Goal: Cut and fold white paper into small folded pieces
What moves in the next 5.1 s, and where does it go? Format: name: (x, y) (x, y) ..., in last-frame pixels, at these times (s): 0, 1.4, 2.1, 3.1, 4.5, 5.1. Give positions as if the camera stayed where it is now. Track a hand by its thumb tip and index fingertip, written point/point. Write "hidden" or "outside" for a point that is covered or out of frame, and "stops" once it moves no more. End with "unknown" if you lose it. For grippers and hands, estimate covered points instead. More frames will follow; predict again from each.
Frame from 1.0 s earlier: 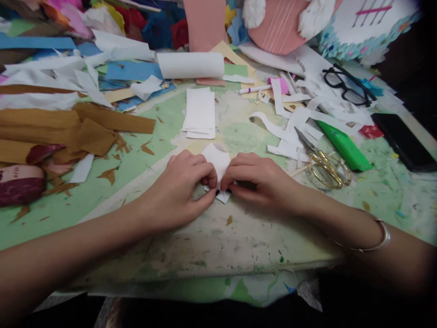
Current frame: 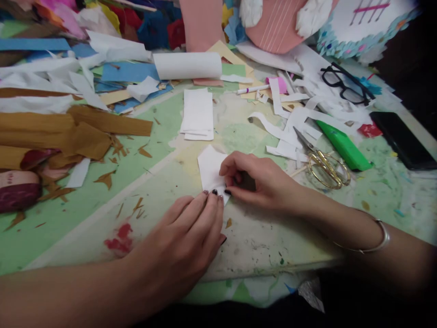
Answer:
small folded white paper piece: (213, 173) (215, 173) (213, 173) (212, 172) (214, 172) (223, 144)
left hand: (224, 234)/(226, 208) (223, 233)/(228, 205) (216, 235)/(226, 205) (217, 238)/(227, 204) (202, 167)/(209, 163) (194, 147)/(204, 143)
right hand: (231, 187)/(222, 181) (232, 178)/(234, 169) (229, 187)/(225, 190) (222, 186)/(225, 170) (222, 203)/(226, 205) (261, 152)/(250, 151)

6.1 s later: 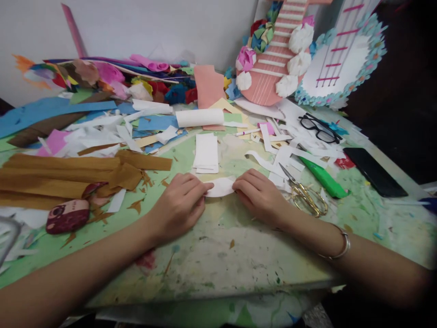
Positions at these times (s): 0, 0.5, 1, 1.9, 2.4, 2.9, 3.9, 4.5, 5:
left hand: (202, 196)/(214, 188) (202, 208)/(201, 207) (206, 208)/(208, 202) (200, 197)/(210, 193) (206, 198)/(209, 196) (204, 198)/(207, 200) (206, 198)/(210, 200) (208, 197)/(207, 200) (205, 197)/(205, 198)

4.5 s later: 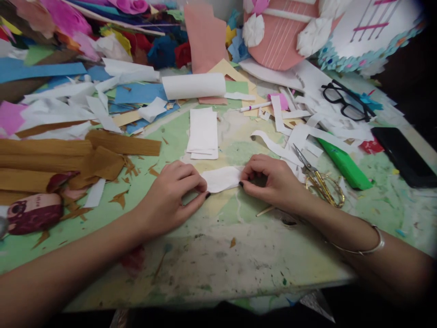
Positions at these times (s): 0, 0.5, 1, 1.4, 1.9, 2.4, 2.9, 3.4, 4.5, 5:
left hand: (204, 190)/(204, 193) (201, 189)/(201, 191) (203, 186)/(200, 191) (203, 186)/(199, 191) (200, 185)/(203, 189) (204, 195)/(212, 191) (205, 209)/(216, 190) (201, 208)/(216, 188) (200, 207)/(207, 189) (199, 208)/(203, 192)
right hand: (246, 183)/(244, 185) (245, 182)/(243, 183) (246, 182)/(245, 184) (246, 182)/(244, 184) (247, 182)/(242, 179) (246, 182)/(234, 187) (243, 198)/(236, 194) (241, 200)/(228, 186) (247, 194)/(238, 186) (252, 188)/(245, 190)

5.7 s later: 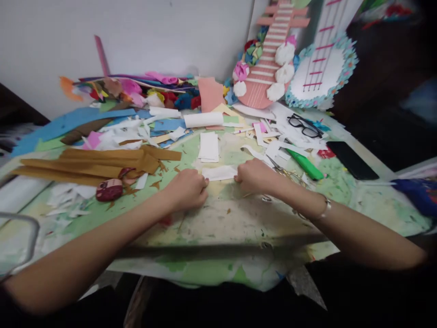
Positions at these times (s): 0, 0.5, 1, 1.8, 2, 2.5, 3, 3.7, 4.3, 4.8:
small folded white paper piece: (220, 173) (218, 175) (216, 171) (218, 173) (219, 173) (220, 175) (223, 176) (227, 174) (212, 170) (206, 176)
left hand: (203, 189)/(199, 192) (202, 191)/(204, 189) (193, 177)/(197, 175) (203, 178)/(199, 173) (203, 179)/(200, 175) (203, 178)/(196, 170) (209, 177)/(202, 172) (215, 163)/(210, 163) (218, 148)/(217, 150) (219, 166)/(221, 160)
right hand: (241, 183)/(241, 181) (239, 185)/(241, 178) (209, 159)/(203, 160) (206, 171)/(204, 171) (208, 169)/(202, 170) (209, 173)/(204, 173) (206, 167)/(206, 172) (217, 166)/(216, 162) (223, 163)/(222, 162) (225, 165)/(221, 165)

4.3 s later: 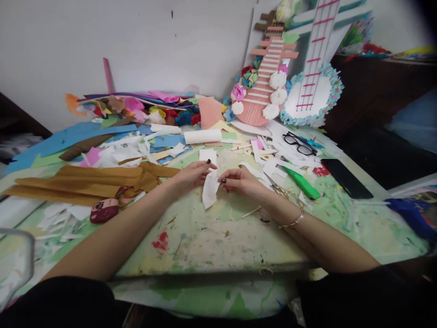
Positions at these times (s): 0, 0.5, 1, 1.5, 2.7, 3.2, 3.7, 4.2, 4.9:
small folded white paper piece: (211, 190) (205, 196) (213, 189) stops
left hand: (217, 168)/(216, 169) (217, 187)/(220, 179) (202, 199)/(201, 183) (201, 197)/(199, 200) (201, 196)/(204, 197) (202, 199)/(204, 197) (202, 196)/(204, 196) (201, 193)/(202, 196) (201, 193)/(199, 197)
right hand: (221, 184)/(221, 181) (224, 186)/(220, 186) (233, 187)/(229, 190) (232, 188)/(229, 190) (229, 190)/(225, 193) (231, 192)/(228, 193) stops

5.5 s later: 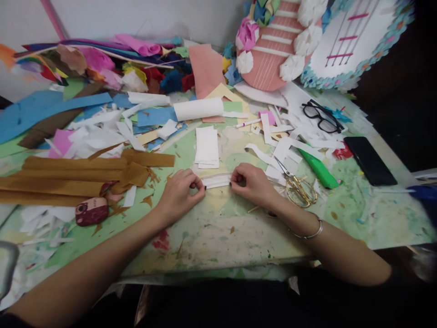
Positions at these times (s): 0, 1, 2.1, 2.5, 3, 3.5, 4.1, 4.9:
left hand: (201, 186)/(200, 190) (200, 186)/(199, 189) (206, 200)/(216, 185) (207, 199)/(215, 185) (201, 196)/(208, 186) (199, 193)/(211, 188) (201, 193)/(210, 189) (208, 190)/(211, 184)
right hand: (236, 183)/(236, 184) (237, 183)/(231, 183) (231, 196)/(224, 186) (230, 196)/(224, 186) (235, 191)/(228, 185) (236, 189)/(228, 190) (235, 186)/(227, 187) (232, 178)/(233, 184)

